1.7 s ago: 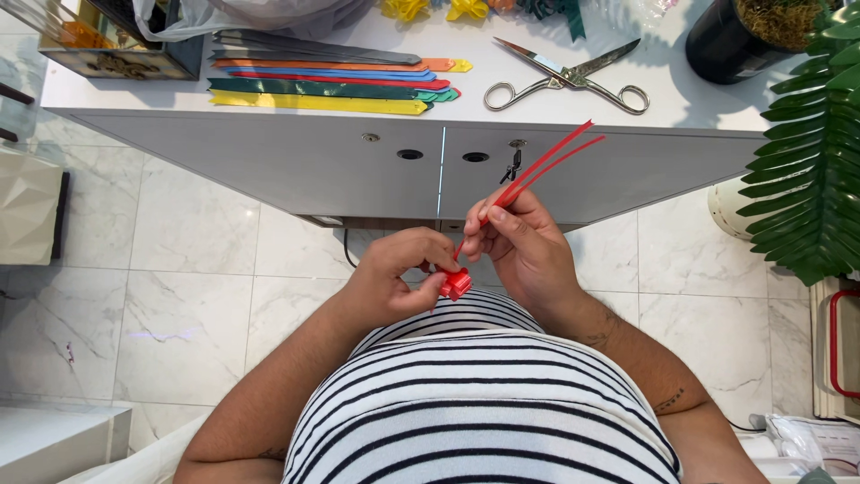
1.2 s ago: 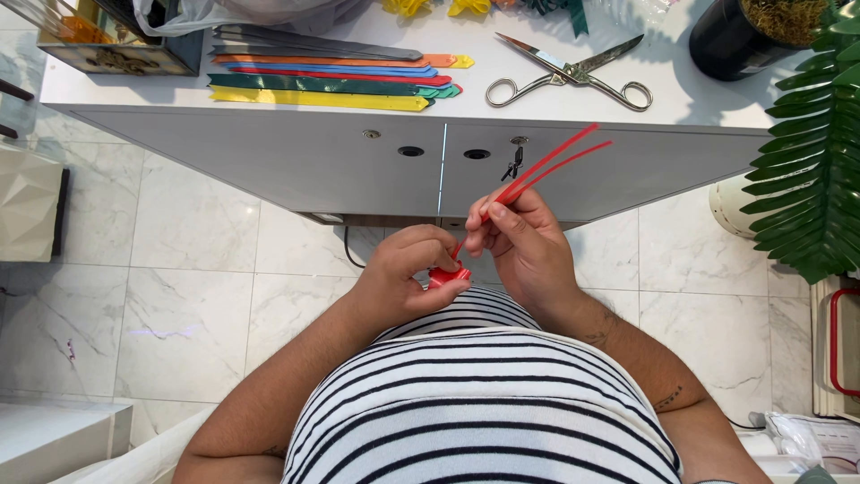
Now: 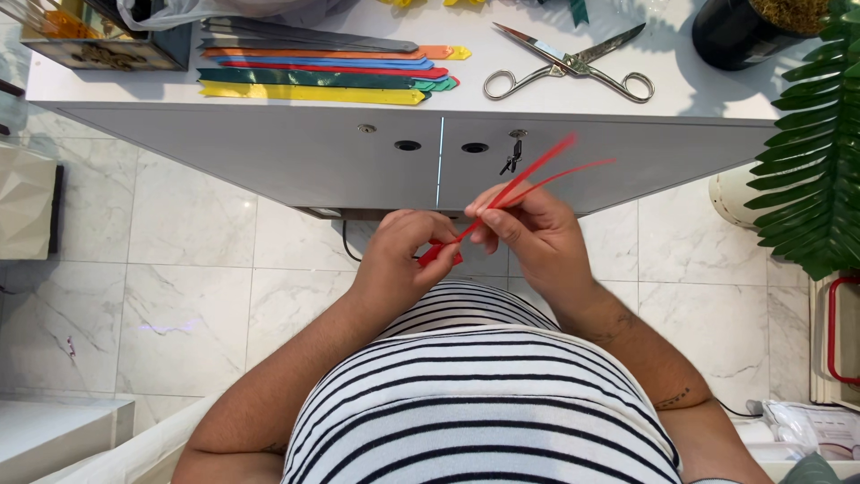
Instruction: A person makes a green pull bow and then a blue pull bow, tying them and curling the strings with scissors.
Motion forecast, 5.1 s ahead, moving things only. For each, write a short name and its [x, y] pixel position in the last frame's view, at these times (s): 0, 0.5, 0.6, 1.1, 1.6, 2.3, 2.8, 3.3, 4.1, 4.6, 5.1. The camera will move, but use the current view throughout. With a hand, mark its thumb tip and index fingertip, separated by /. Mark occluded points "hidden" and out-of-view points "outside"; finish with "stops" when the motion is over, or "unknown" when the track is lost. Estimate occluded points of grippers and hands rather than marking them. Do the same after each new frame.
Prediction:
red pull bow: [441, 254] [446, 259] [448, 262] [444, 262] [440, 266] [445, 266] [449, 273] [453, 283] [451, 267] [451, 251] [445, 222]
left hand: [460, 250]/[459, 239] [464, 258]/[468, 238] [465, 259]/[468, 244] [460, 258]/[464, 242] [462, 268]/[464, 248] [461, 263]/[464, 252] [466, 273]/[465, 266] [468, 274]/[473, 267] [472, 263]/[478, 253] [433, 219]/[432, 222] [413, 196]/[418, 193]
right hand: [486, 213]/[480, 217] [491, 200]/[490, 204] [474, 208]/[472, 196] [467, 228]/[458, 235] [482, 223]/[480, 233] [468, 234]/[462, 236] [473, 230]/[470, 233] [475, 235]/[474, 237] [472, 246]/[469, 243] [480, 250]/[482, 201] [491, 253]/[502, 240]

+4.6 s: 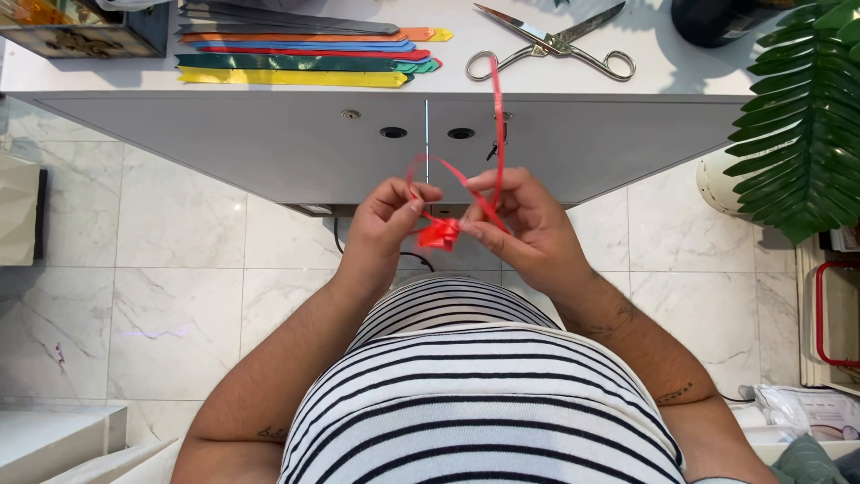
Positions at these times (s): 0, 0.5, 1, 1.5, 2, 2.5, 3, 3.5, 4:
red pull bow: [438, 234] [432, 206] [445, 193] [472, 207] [452, 241] [392, 202] [357, 177] [356, 175] [344, 195]
left hand: [420, 203]/[419, 206] [400, 181]/[404, 179] [400, 178]/[402, 179] [343, 189]/[360, 178] [454, 247]/[468, 235] [384, 205]/[397, 185] [349, 176]/[355, 169] [352, 178]/[357, 165] [350, 201]/[355, 182]
right hand: [467, 231]/[468, 182] [479, 234]/[488, 221] [492, 203]/[514, 189] [479, 202]/[476, 181] [468, 205]/[462, 190] [443, 211]/[448, 189] [440, 210]/[474, 197] [350, 214]/[351, 213] [374, 205]/[374, 199]

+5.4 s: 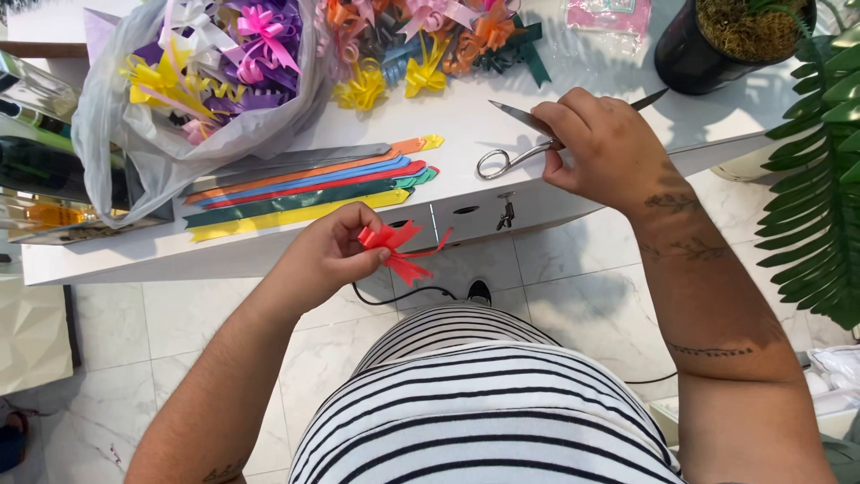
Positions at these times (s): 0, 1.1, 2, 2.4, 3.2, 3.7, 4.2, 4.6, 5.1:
red pull bow: [387, 242] [369, 305] [386, 338] [373, 321] [360, 322] stops
silver metal scissors: [571, 134] [432, 304] [439, 312] [501, 354] [432, 337] [426, 332] [423, 330] [405, 330] [405, 333]
left hand: [391, 257]/[382, 241] [372, 317]/[358, 301] [389, 348]/[383, 339] [377, 328]/[370, 321] [366, 325]/[358, 319] [366, 327]/[359, 320] [364, 324]/[358, 318] [370, 330]/[363, 322] [374, 324]/[367, 318]
right hand: [557, 149]/[540, 116] [425, 317]/[420, 301] [412, 321]/[429, 304] [477, 356]/[483, 324] [418, 344]/[429, 323] [408, 334]/[421, 316] [405, 332]/[418, 315] [374, 328]/[400, 316] [375, 319]/[390, 310]

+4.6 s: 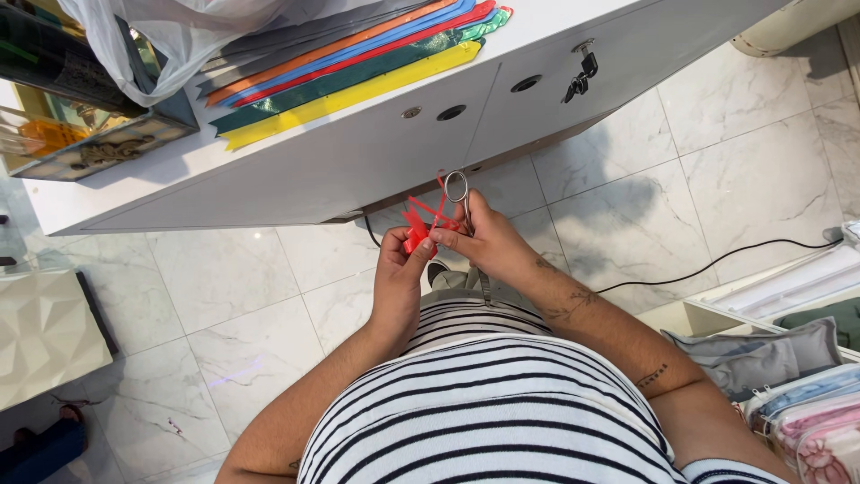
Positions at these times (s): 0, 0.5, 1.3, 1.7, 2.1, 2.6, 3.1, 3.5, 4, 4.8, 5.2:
red pull bow: [421, 230] [421, 232] [426, 246] [417, 250] [389, 253] [339, 248] [403, 228] [456, 14] outside outside outside
silver metal scissors: [469, 231] [472, 233] [496, 239] [513, 242] [542, 238] [668, 202] [557, 212] [645, 80] outside outside outside
left hand: [431, 237]/[421, 232] [433, 232]/[422, 228] [435, 246]/[416, 246] [423, 250]/[403, 251] [398, 254]/[378, 255] [344, 252]/[331, 246] [370, 238]/[395, 245] [445, 26]/outside outside outside [384, 128]/[379, 92]
right hand: [434, 236]/[457, 221] [436, 223]/[447, 215] [472, 224]/[472, 228] [490, 216]/[478, 220] [527, 200]/[507, 209] [693, 157]/[648, 164] [518, 243]/[519, 167] [612, 44]/[596, 70] outside outside [398, 39]/[392, 11]

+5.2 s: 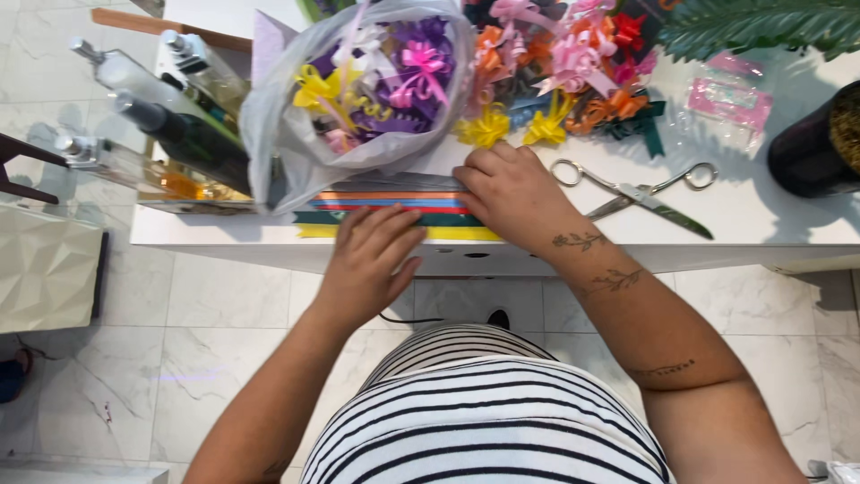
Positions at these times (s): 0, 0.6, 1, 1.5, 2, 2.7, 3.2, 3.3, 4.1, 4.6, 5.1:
gray pull bow: [396, 181] [431, 211] [420, 253] [413, 251] [452, 285] [515, 289] [546, 296] [550, 296] [555, 308] [546, 308] [535, 322]
left hand: [421, 256]/[427, 232] [403, 257]/[412, 234] [357, 248]/[398, 250] [388, 271]/[411, 266] [432, 312]/[443, 298] [514, 285]/[525, 286] [568, 317]/[574, 310] [583, 325]/[580, 308] [590, 328]/[600, 325] [584, 326]/[583, 321] [566, 327]/[570, 322]
right hand: [456, 194]/[459, 175] [506, 208]/[503, 200] [450, 329]/[441, 346] [420, 331]/[433, 305] [426, 305]/[429, 305] [554, 345]/[553, 347] [625, 372]/[604, 332] [625, 339]/[611, 321] [604, 339]/[606, 335] [595, 326]/[596, 326] [568, 308]/[563, 307]

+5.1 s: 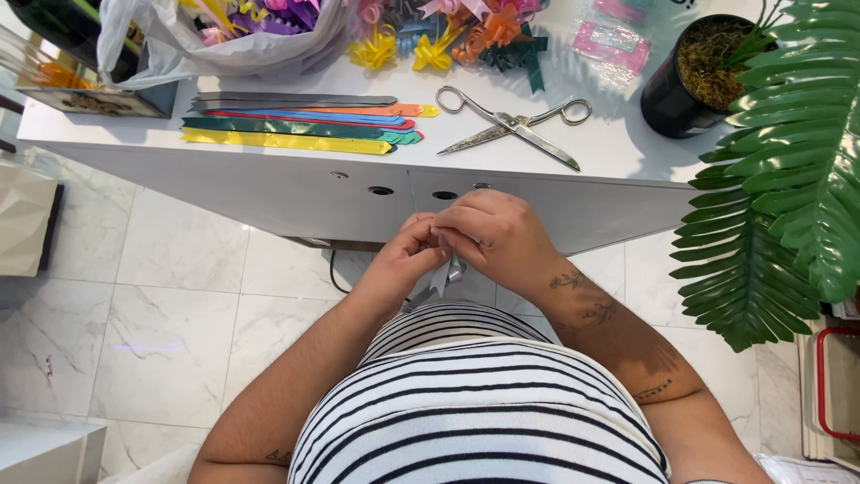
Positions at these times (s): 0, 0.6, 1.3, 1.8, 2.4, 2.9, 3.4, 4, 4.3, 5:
gray pull bow: [446, 269] [399, 270] [280, 286] [257, 298] [285, 299] [332, 273] [373, 268] [392, 258] [383, 268] [382, 199]
left hand: [448, 252]/[453, 249] [402, 263]/[395, 263] [294, 280]/[292, 279] [276, 289]/[267, 291] [304, 297]/[297, 297] [337, 270]/[341, 266] [377, 267]/[379, 266] [394, 265]/[397, 258] [389, 259]/[389, 255] [373, 185]/[377, 179]
right hand: [441, 226]/[436, 224] [395, 212]/[390, 212] [319, 144]/[325, 148] [341, 128]/[346, 143] [447, 180]/[457, 193] [521, 232]/[524, 235] [523, 241]/[568, 214] [405, 259]/[408, 254] [399, 251]/[405, 249] [378, 246]/[385, 242]

